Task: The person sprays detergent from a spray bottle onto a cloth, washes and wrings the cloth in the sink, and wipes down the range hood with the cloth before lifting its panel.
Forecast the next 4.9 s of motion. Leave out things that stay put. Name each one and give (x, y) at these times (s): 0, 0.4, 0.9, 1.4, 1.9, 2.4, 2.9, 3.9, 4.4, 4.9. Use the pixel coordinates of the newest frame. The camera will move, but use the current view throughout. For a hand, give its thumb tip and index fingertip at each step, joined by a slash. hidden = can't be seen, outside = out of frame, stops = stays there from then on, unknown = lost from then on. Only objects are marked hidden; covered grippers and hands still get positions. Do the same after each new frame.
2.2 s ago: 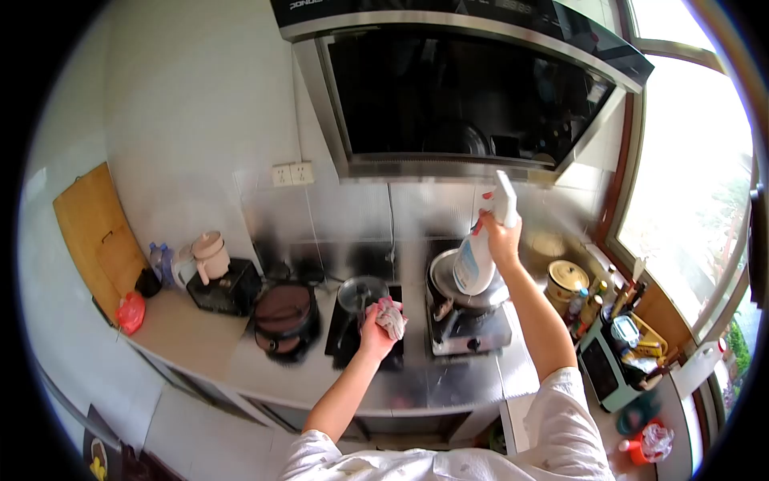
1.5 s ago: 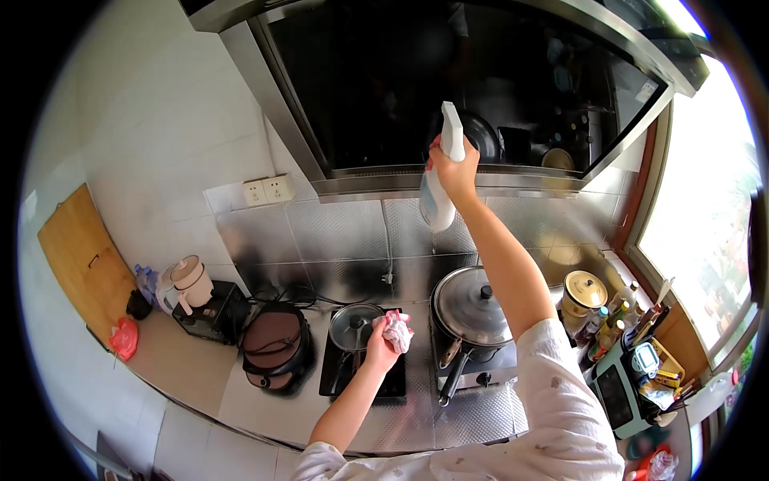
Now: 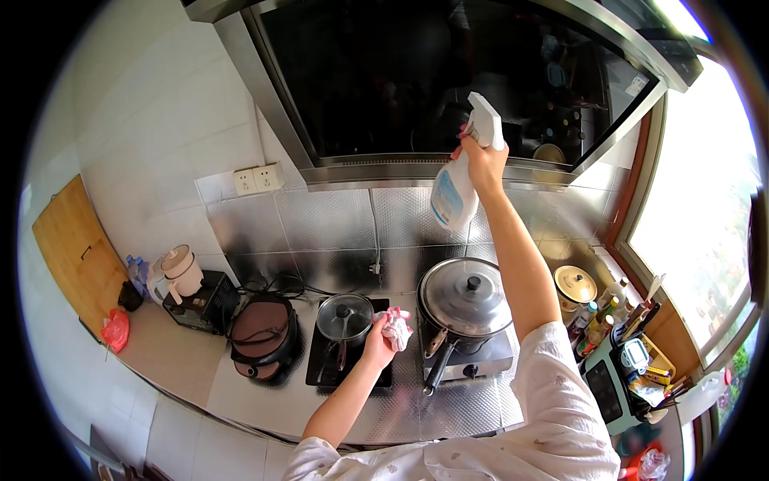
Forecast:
white spray bottle: (460, 183) (472, 178) (482, 179) (474, 186) (445, 230) (443, 235) (456, 208) (437, 264) (450, 194) (470, 175)
pink-edged gray cloth: (396, 328) (398, 330) (401, 330) (413, 313) (427, 285) (431, 286) (436, 254) (421, 319) (431, 246) (447, 224)
left hand: (381, 314)/(394, 310) (385, 314)/(395, 310) (388, 315)/(399, 311) (392, 296)/(409, 293) (394, 266)/(420, 257) (403, 256)/(423, 252) (415, 216)/(434, 218) (406, 294)/(416, 282) (410, 212)/(425, 210) (430, 189)/(438, 191)
right hand: (463, 141)/(462, 123) (476, 132)/(476, 117) (491, 129)/(490, 114) (486, 132)/(482, 115) (451, 180)/(447, 169) (448, 195)/(444, 178) (475, 170)/(473, 148) (463, 204)/(447, 185) (472, 134)/(471, 135) (491, 121)/(490, 119)

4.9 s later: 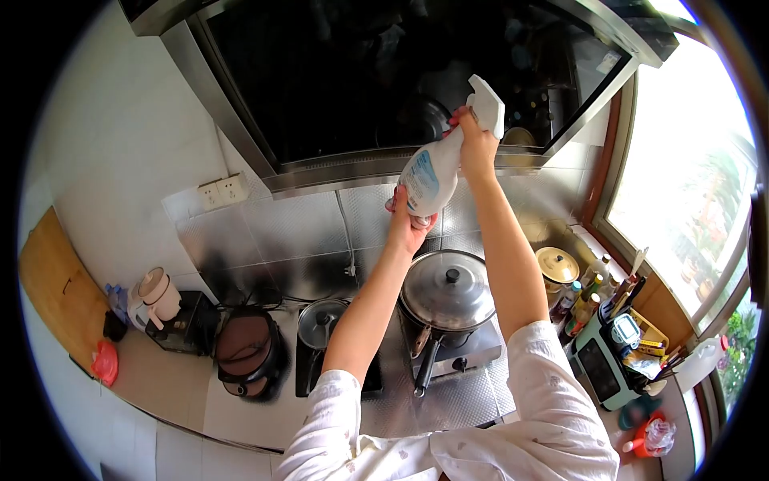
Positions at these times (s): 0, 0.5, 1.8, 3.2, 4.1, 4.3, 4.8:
white spray bottle: (437, 167) (447, 154) (444, 151) outside hidden hidden hidden
pink-edged gray cloth: (418, 220) (425, 209) (429, 208) outside hidden hidden hidden
left hand: (397, 186)/(406, 187) (403, 173)/(411, 177) (404, 171)/(419, 174) outside unknown
right hand: (456, 109)/(455, 107) (468, 93)/(467, 88) (449, 76)/(453, 67) unknown

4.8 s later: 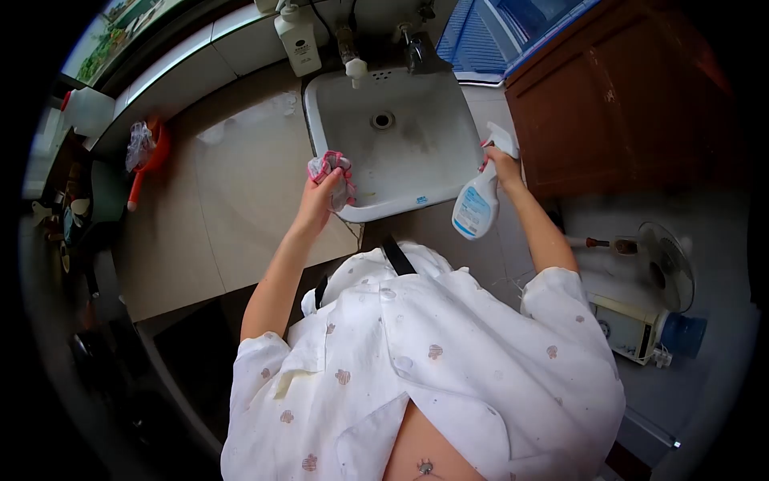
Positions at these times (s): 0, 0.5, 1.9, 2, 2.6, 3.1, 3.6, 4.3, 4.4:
white spray bottle: (479, 200) (484, 192) (484, 179) (487, 180) (483, 180) (485, 179) (487, 181) (471, 170) (462, 167)
pink-edged gray cloth: (334, 177) (351, 182) (351, 173) (351, 173) (356, 173) (358, 175) (356, 178) (385, 186) (392, 197)
left hand: (336, 169)/(341, 161) (352, 174)/(352, 163) (352, 164)/(351, 153) (354, 164)/(353, 154) (360, 162)/(358, 155) (361, 165)/(361, 158) (360, 168)/(359, 162) (369, 162)/(371, 172) (385, 166)/(378, 174)
right hand: (485, 151)/(479, 146) (460, 161)/(457, 159) (455, 147)/(451, 146) (455, 149)/(451, 148) (458, 147)/(453, 147) (458, 147)/(454, 146) (462, 147)/(459, 147) (456, 140)/(448, 131) (457, 132)/(448, 121)

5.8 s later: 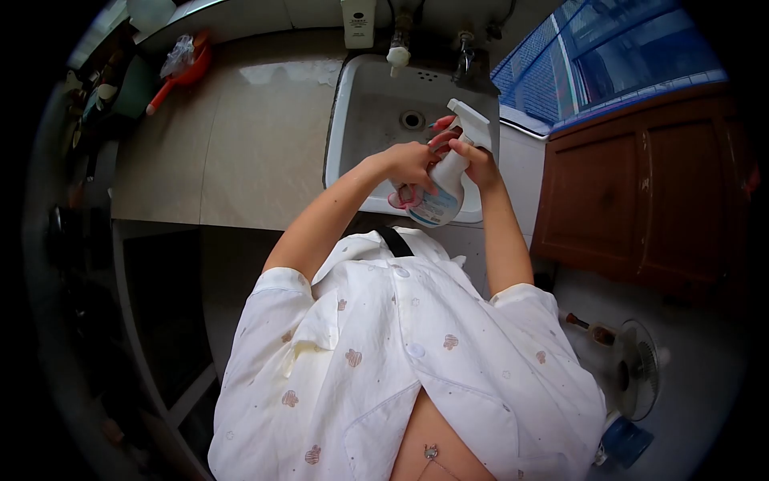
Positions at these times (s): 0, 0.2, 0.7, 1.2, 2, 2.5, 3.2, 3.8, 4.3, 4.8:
white spray bottle: (443, 186) (451, 186) (471, 193) (477, 192) (464, 201) (486, 208) (495, 211) (491, 213) (498, 187) (499, 190)
pink-edged gray cloth: (406, 196) (415, 194) (433, 159) (429, 159) (415, 164) (390, 174) (393, 178) (395, 179) (441, 187) (436, 189)
left hand: (429, 191)/(430, 172) (435, 190)/(439, 172) (442, 141)/(442, 128) (447, 145)/(456, 134) (435, 153)/(438, 145) (408, 160)/(417, 141) (413, 162)/(416, 147) (415, 162)/(417, 148) (468, 167)/(469, 157) (458, 171)/(461, 163)
right hand: (450, 145)/(438, 122) (451, 132)/(448, 127) (469, 156)/(465, 147) (461, 171)/(457, 157) (450, 181)/(444, 169) (467, 172)/(468, 166) (477, 172)/(475, 169) (484, 174)/(478, 168) (545, 188)/(547, 171) (546, 192)/(548, 177)

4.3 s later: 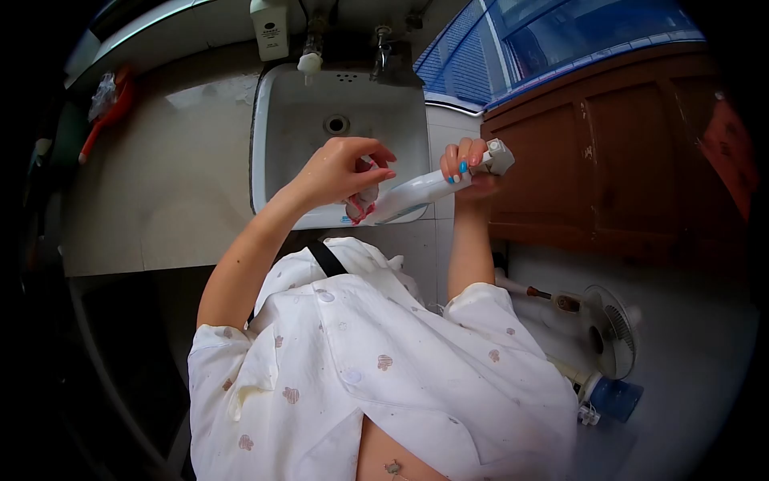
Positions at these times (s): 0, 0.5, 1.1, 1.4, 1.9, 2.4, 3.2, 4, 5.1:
white spray bottle: (423, 190) (423, 193) (416, 220) (413, 220) (420, 220) (416, 213) (332, 242) (271, 224) hidden
pink-edged gray cloth: (361, 201) (356, 203) (322, 206) (320, 205) (318, 206) (311, 214) (230, 333) (269, 337) (251, 251)
left hand: (387, 175)/(387, 163) (377, 180)/(380, 170) (348, 179)/(343, 173) (344, 179)/(339, 174) (341, 180)/(336, 173) (327, 183)/(321, 180) (214, 319)/(214, 318) (257, 340)/(259, 338) (238, 248)/(247, 232)
right hand: (475, 183)/(475, 165) (477, 187)/(476, 171) (397, 182)/(398, 184) (397, 180)/(397, 180) (402, 180)/(401, 180) (399, 174)/(395, 172) (320, 227)/(328, 211) (266, 226)/(271, 220) (375, 87)/(380, 85)

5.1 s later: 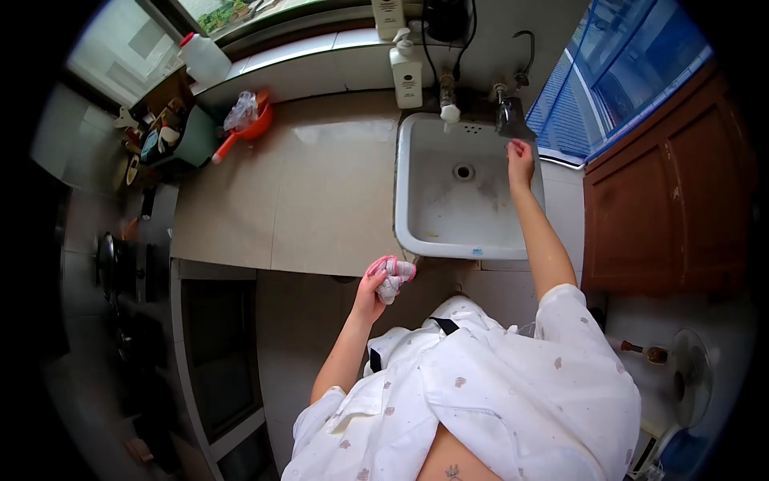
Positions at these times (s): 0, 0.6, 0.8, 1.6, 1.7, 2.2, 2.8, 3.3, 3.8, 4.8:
pink-edged gray cloth: (393, 275) (450, 221) (440, 224) (453, 201) (460, 197) (463, 182) (471, 181) (465, 176) (471, 186) (365, 259)
left hand: (383, 270)/(390, 258) (439, 211)/(441, 206) (419, 213)/(431, 208) (461, 206)/(450, 192) (468, 209)/(455, 186) (478, 200)/(460, 185) (481, 195)/(474, 200) (469, 181)/(469, 181) (454, 178)/(469, 195) (368, 295)/(363, 296)
right hand: (505, 141)/(509, 140) (507, 129)/(502, 127) (476, 127)/(467, 130) (501, 125)/(489, 133) (484, 138)/(475, 151) (458, 174)/(459, 186) (465, 180)/(476, 183) (464, 158)/(471, 172) (466, 179)/(470, 191) (360, 214)/(363, 227)

